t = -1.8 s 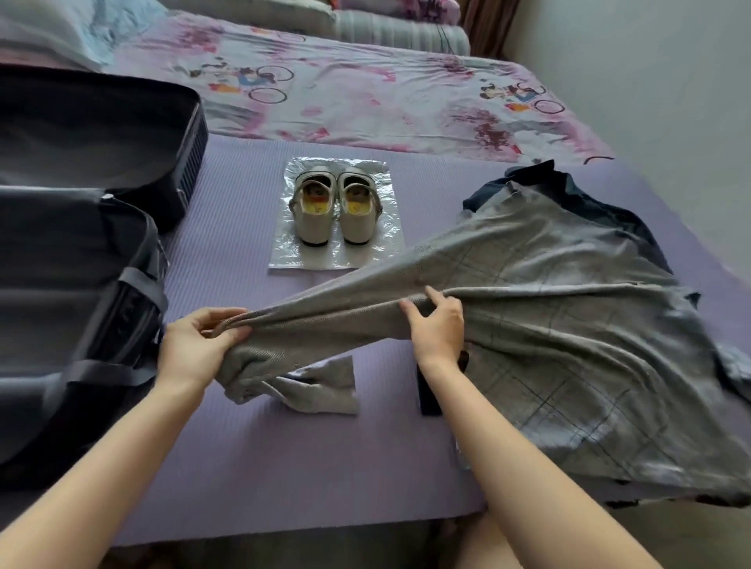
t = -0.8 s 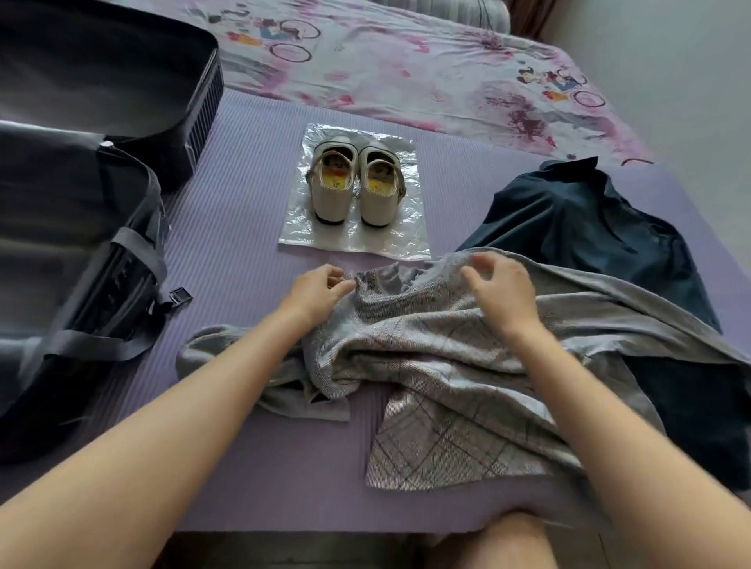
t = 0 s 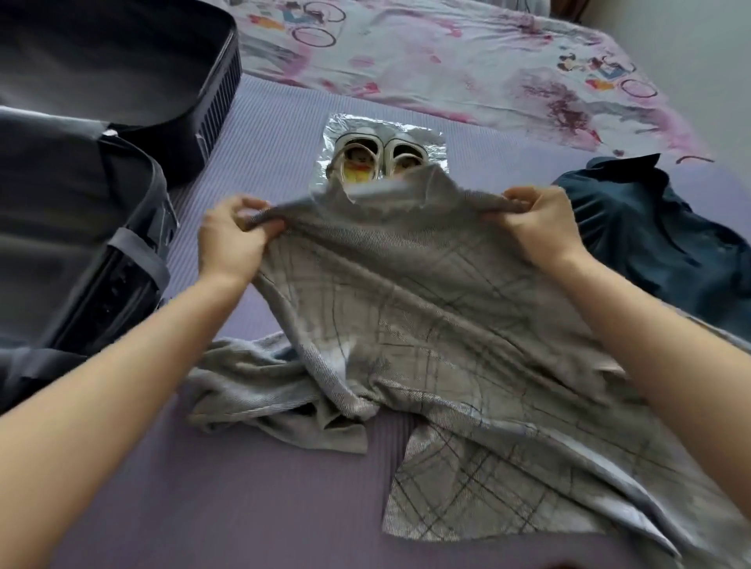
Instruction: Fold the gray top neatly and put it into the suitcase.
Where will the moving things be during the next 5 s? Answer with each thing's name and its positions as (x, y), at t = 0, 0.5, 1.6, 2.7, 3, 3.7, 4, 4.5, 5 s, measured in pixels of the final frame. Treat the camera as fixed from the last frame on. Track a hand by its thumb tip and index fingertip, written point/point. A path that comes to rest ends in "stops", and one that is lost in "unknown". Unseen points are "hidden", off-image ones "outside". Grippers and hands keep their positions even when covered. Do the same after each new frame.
gray plaid long-sleeved top: (446, 352) (413, 312) (440, 345) (399, 383) (399, 371) (388, 363) (368, 368) (369, 384) (372, 391)
left hand: (283, 219)/(272, 206) (263, 134)/(246, 122) (243, 440)/(241, 417) (247, 325)/(240, 286) (243, 314)/(245, 305) (279, 327)/(270, 319) (186, 311)/(207, 301) (214, 440)/(210, 425) (202, 469)/(200, 465)
right hand: (485, 212)/(487, 215) (443, 129)/(451, 135) (314, 484)/(316, 480) (251, 381)/(290, 351) (316, 376)/(320, 376) (313, 395)/(326, 367) (313, 423)/(329, 377) (290, 546)/(310, 461) (309, 552)/(323, 485)

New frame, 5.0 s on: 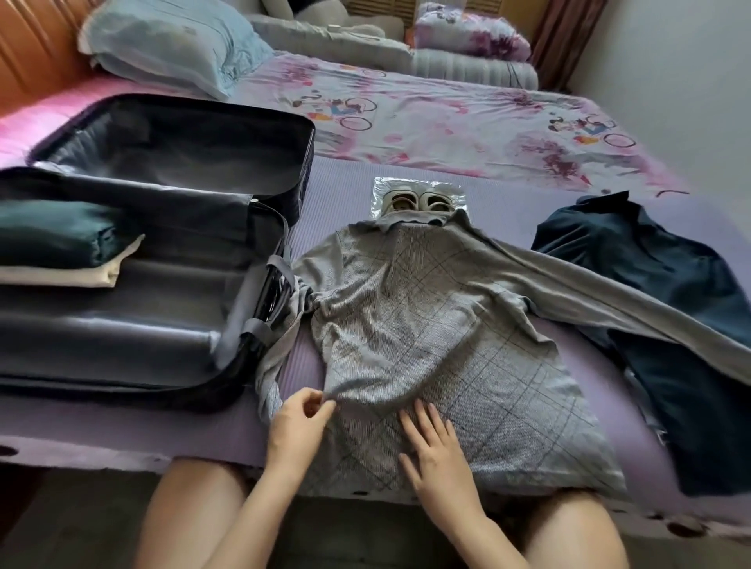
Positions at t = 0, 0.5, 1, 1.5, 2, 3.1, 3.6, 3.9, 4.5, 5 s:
gray plaid long-sleeved top: (434, 352) (428, 347) (434, 353) (433, 359) (441, 355) (444, 358) (423, 345) (422, 348) (425, 339) (422, 342)
left hand: (331, 399)/(328, 398) (300, 408)/(296, 400) (354, 402)/(357, 381) (403, 413)/(387, 372) (401, 382)/(382, 340) (477, 316)/(462, 289) (474, 322)/(464, 297) (474, 320)/(464, 296) (372, 235)/(371, 207) (372, 206)/(364, 195)
right hand: (400, 462)/(402, 426) (399, 445)/(403, 399) (525, 413)/(537, 389) (608, 439)/(612, 442) (538, 398)/(549, 363) (502, 303)/(504, 284) (558, 235)/(558, 236) (553, 235)/(551, 231) (451, 219)/(450, 209) (447, 199)/(452, 188)

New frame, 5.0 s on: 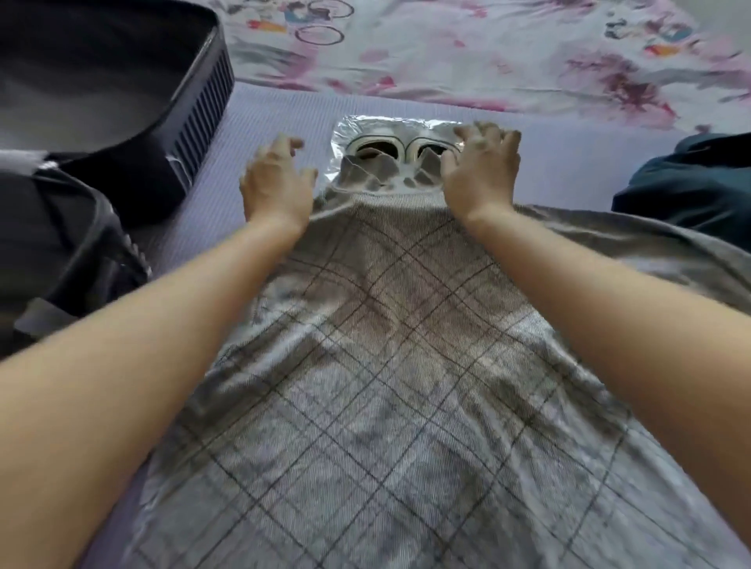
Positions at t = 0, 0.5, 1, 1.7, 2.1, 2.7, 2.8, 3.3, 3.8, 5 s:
gray plaid long-sleeved top: (405, 405) (417, 475) (417, 475) outside (427, 444) (415, 471) (409, 462) (410, 450) (420, 449) (407, 432)
left hand: (311, 166)/(297, 145) outside/(213, 526) outside outside outside (195, 462)/(208, 390) (211, 412)/(216, 350) (243, 303)/(236, 283) (242, 208)/(235, 220) (234, 282)/(239, 259)
right hand: (451, 149)/(461, 126) (340, 564)/(349, 479) outside/(305, 509) outside (520, 520)/(511, 478) (442, 426)/(423, 452) (484, 349)/(469, 388) (446, 380)/(452, 341) (501, 256)/(495, 248) (508, 298)/(511, 280)

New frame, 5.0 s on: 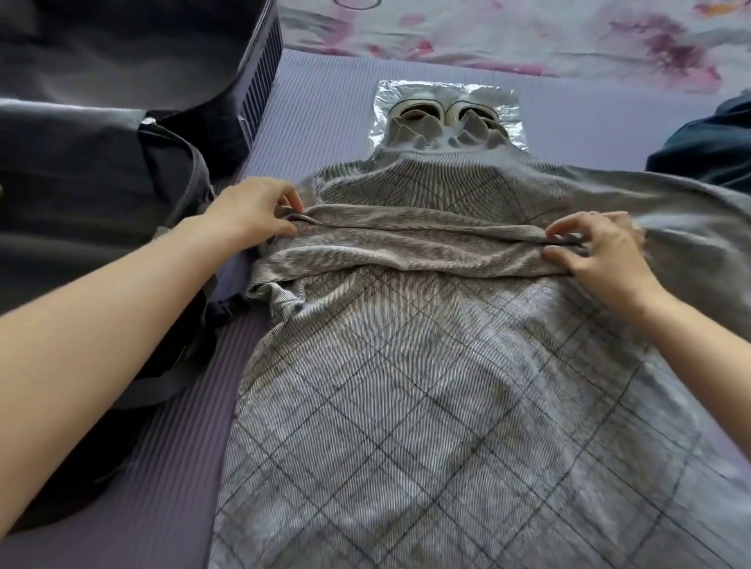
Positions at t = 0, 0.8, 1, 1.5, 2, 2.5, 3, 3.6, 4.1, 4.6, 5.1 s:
gray plaid long-sleeved top: (440, 370) (438, 371) (440, 369) (431, 348) (399, 342) (402, 334) (401, 336) (394, 333) (412, 336) (413, 341) (443, 356)
left hand: (295, 230)/(299, 210) (313, 234)/(306, 216) (287, 180)/(282, 187) (299, 195)/(303, 174) (265, 273)/(255, 248) (255, 279)/(266, 253) (246, 299)/(258, 249) (285, 262)/(291, 236) (323, 204)/(302, 167) (327, 214)/(300, 178) (541, 312)/(514, 264)
right hand: (540, 249)/(544, 233) (574, 192)/(567, 191) (574, 196)/(564, 203) (407, 180)/(400, 168) (241, 191)/(262, 200) (255, 149)/(287, 169) (238, 178)/(255, 177) (275, 165)/(273, 137) (367, 243)/(371, 193) (464, 267)/(485, 229) (725, 330)/(744, 290)

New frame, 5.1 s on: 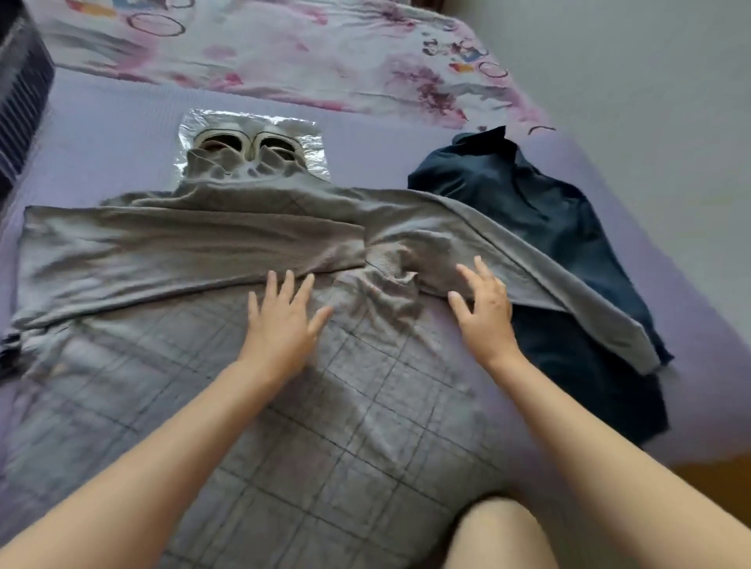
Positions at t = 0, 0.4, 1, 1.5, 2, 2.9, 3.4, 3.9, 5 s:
gray plaid long-sleeved top: (258, 358) (290, 344) (262, 367) (265, 365) (256, 368) (261, 356) (248, 372) (238, 384) (284, 366)
left hand: (331, 304)/(311, 268) (388, 366)/(350, 307) (312, 298)/(357, 322) (291, 306)/(294, 298) (141, 233)/(130, 225) (179, 265)/(169, 229) (150, 337)/(136, 291) (39, 475)/outside (204, 431)/(191, 416)
right hand: (450, 293)/(458, 264) (600, 341)/(611, 324) (386, 317)/(376, 334) (414, 283)/(394, 262) (347, 274)/(354, 248) (320, 262)/(331, 226) (274, 273)/(286, 230) (39, 300)/(70, 278) (243, 221)/(223, 208)

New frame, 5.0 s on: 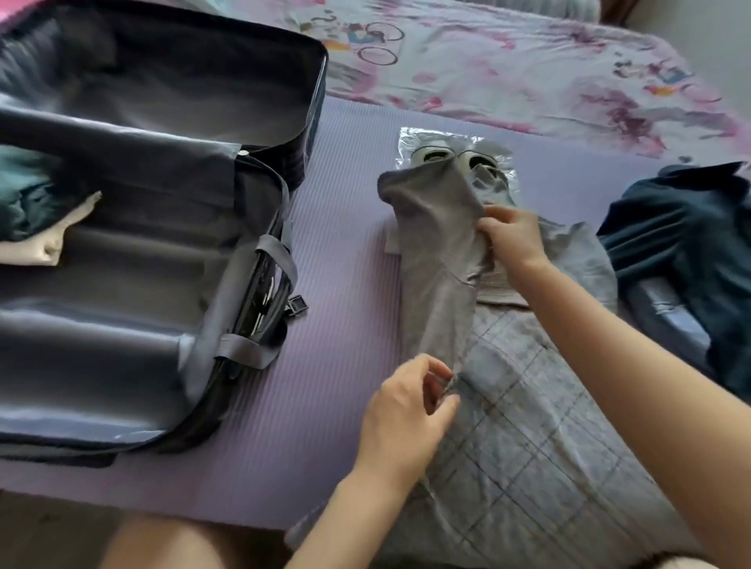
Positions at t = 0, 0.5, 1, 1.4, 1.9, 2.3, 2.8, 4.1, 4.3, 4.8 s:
gray plaid long-sleeved top: (499, 358) (505, 369) (533, 383) (539, 387) (535, 386) (537, 396) (537, 385) (487, 348) (489, 345) (513, 370)
left hand: (459, 390)/(451, 376) (443, 424)/(438, 400) outside/(448, 562) outside (436, 546)/(415, 527) outside (448, 459)/(447, 408) (401, 163)/(393, 159) (424, 167)/(409, 151) (612, 271)/(600, 267)
right hand: (479, 228)/(464, 216) (500, 268)/(507, 264) (465, 448)/(502, 390) (535, 494)/(549, 455) (507, 531)/(523, 523) (529, 540)/(534, 530) (493, 466)/(503, 411) (487, 221)/(490, 226) (507, 229)/(512, 226) (646, 375)/(663, 381)

